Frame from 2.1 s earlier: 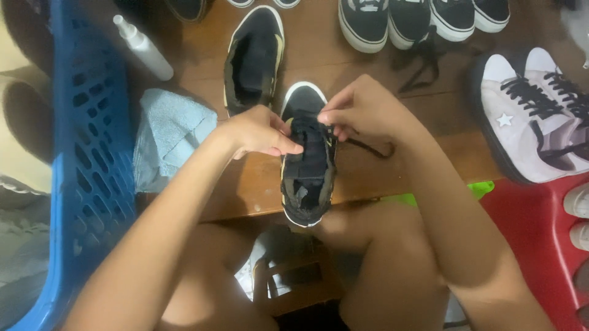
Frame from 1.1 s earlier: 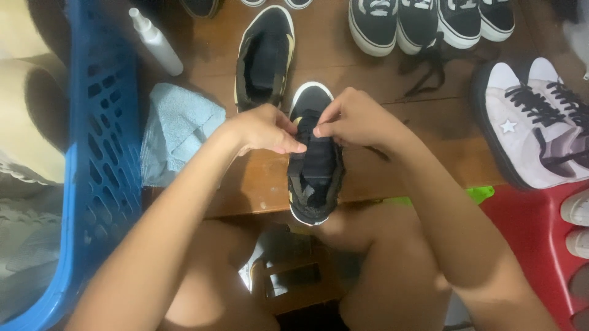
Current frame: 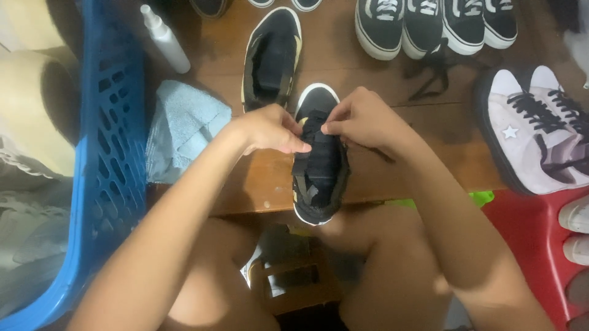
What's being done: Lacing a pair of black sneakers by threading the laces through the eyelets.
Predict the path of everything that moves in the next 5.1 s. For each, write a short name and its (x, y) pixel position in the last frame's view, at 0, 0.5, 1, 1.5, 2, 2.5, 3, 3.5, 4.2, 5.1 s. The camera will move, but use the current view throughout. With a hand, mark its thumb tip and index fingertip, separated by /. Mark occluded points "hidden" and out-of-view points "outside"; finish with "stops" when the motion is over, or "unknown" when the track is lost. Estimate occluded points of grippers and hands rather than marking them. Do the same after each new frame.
black shoelace: (323, 129) (321, 129) (322, 126) (313, 132) (318, 125) (318, 129) (315, 128) (311, 129) stops
left hand: (310, 152)/(299, 133) (312, 152)/(298, 133) (311, 150)/(299, 131) (307, 152)/(300, 131) (307, 158)/(299, 138) (311, 157)/(299, 137) (310, 155)/(303, 137) (313, 156)/(304, 137) (319, 158)/(297, 140) (295, 136)/(301, 131)
right hand: (326, 130)/(326, 134) (325, 131)/(324, 134) (323, 128)/(325, 133) (316, 130)/(316, 128) (318, 122)/(316, 125) (322, 130)/(320, 127) (319, 125)/(318, 126) (315, 121)/(316, 124) (318, 132)/(315, 128) (316, 132)/(323, 127)

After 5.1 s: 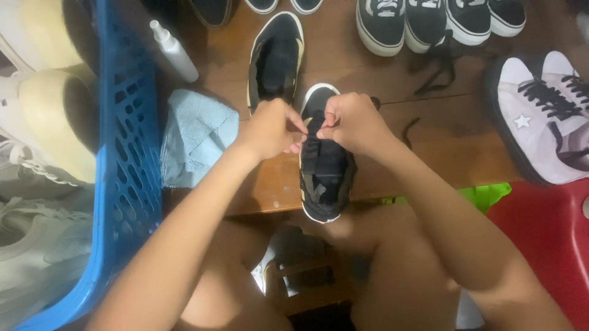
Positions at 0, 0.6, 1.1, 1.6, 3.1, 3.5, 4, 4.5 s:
black shoelace: (315, 133) (314, 131) (315, 132) (307, 138) (295, 142) (299, 141) (317, 134) (304, 138)
left hand: (300, 137)/(306, 132) (301, 136)/(305, 134) (289, 144)/(289, 140) (279, 151)/(263, 157) (238, 161)/(232, 162) (285, 147)/(278, 150) (297, 143)/(295, 142) (302, 148)/(299, 149)
right hand: (321, 132)/(327, 127) (325, 130)/(327, 126) (327, 137)/(322, 126) (331, 138)/(324, 128) (342, 149)/(325, 93) (342, 157)/(335, 113) (345, 115)/(346, 114) (334, 148)/(331, 115)

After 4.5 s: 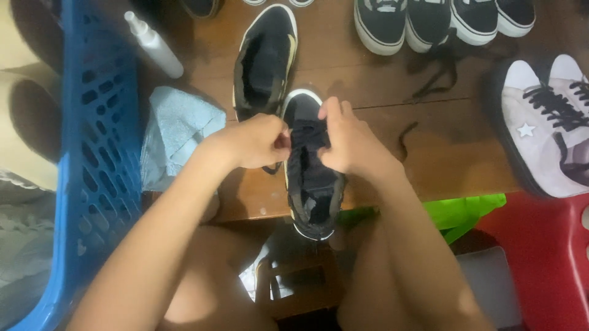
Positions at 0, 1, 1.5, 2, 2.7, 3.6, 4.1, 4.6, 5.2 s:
black sneaker with yellow stripe, partly laced: (310, 165) (313, 162) (314, 122) (316, 141) (316, 153) (312, 156) (309, 152) stops
black shoelace: (293, 143) (301, 137) (314, 130) (314, 131) (295, 150) (323, 131) (326, 126) (319, 130) (312, 129)
left hand: (290, 153)/(288, 153) (299, 151)/(284, 150) (329, 170)/(279, 94) (304, 159)/(282, 100) (287, 130)/(288, 136) (273, 134)/(281, 138) (274, 119)/(269, 123) (291, 127)/(292, 123) (306, 132)/(307, 128)
right hand: (325, 154)/(323, 118) (334, 160)/(344, 115) (332, 156)/(364, 90) (344, 145)/(351, 94) (337, 146)/(341, 127) (412, 76)/(430, 110) (413, 87)/(435, 106) (358, 121)/(363, 123) (320, 128)/(332, 129)

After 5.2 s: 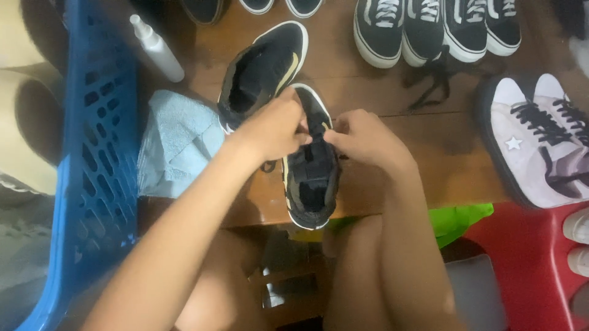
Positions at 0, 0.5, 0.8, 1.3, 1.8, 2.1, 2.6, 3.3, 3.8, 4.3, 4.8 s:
black shoelace: (314, 137) (309, 133) (301, 134) (303, 134) (318, 137) (323, 132) (317, 132) (315, 106) (317, 100) (326, 119) (345, 120)
left hand: (308, 139)/(308, 136) (301, 128)/(298, 129) (283, 144)/(276, 147) (284, 144)/(280, 154) (274, 134)/(278, 150) (255, 99)/(243, 128) (249, 85)/(242, 88) (318, 86)/(328, 92) (270, 74)/(290, 46) (288, 130)/(309, 132) (305, 133)/(313, 136)
right hand: (322, 136)/(332, 138) (315, 136)/(332, 141) (315, 133)/(329, 149) (331, 117)/(349, 139) (382, 119)/(397, 131) (423, 55)/(432, 54) (350, 68)/(348, 61) (294, 133)/(290, 144) (302, 109)/(305, 118) (339, 121)/(322, 139) (373, 124)/(358, 140)

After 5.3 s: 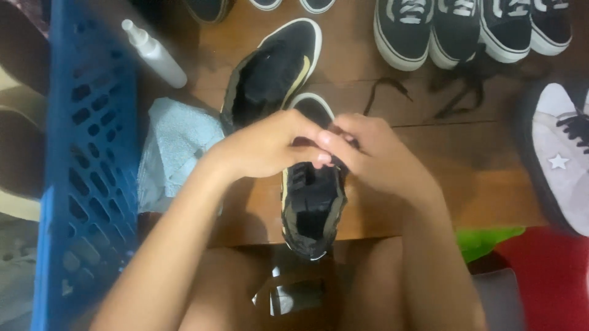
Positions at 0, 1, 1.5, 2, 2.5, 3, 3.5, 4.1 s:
black shoelace: (333, 147) (344, 146) (345, 154) (336, 165) (312, 156) (313, 155) (327, 159) (337, 160)
left hand: (332, 157)/(338, 161) (308, 142)/(295, 163) (323, 148)/(305, 169) (351, 178)/(334, 180) (299, 179)/(303, 150) (323, 182)/(323, 168) (316, 162)/(318, 157) (320, 165)/(320, 160)
right hand: (333, 137)/(332, 148) (389, 135)/(398, 167) (393, 148)/(398, 179) (340, 171)/(354, 201) (315, 166)/(323, 194) (318, 167)/(331, 193) (329, 175)/(338, 152) (349, 172)/(344, 150)

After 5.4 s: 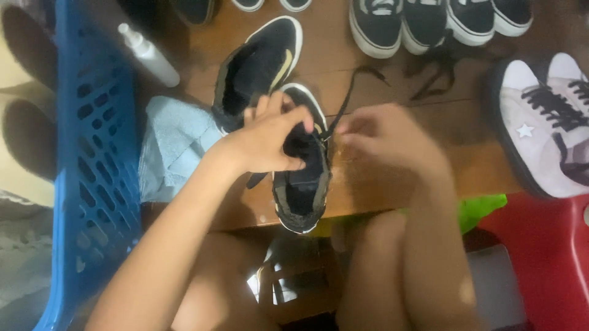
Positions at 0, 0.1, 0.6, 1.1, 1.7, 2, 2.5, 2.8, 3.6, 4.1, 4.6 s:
black shoelace: (328, 135) (326, 133) (343, 134) (326, 139) (319, 137) (318, 138) (327, 142) (336, 146) (338, 146) (331, 149) (336, 139)
left hand: (299, 168)/(308, 138) (303, 161)/(317, 129) (300, 138)/(319, 140) (298, 133)/(316, 138) (285, 122)/(296, 121) (309, 147)/(315, 142) (318, 147)/(319, 145) (320, 148)/(320, 146) (314, 146)/(318, 143) (298, 160)/(273, 169) (303, 160)/(283, 169)
right hand: (354, 135)/(353, 133) (329, 140)/(330, 143) (424, 111)/(427, 119) (338, 144)/(334, 140) (348, 136)/(332, 109) (327, 145)/(323, 139) (326, 144)/(324, 152) (330, 140)/(326, 142) (396, 147)/(403, 155) (334, 154)/(325, 148) (352, 111)/(359, 139)

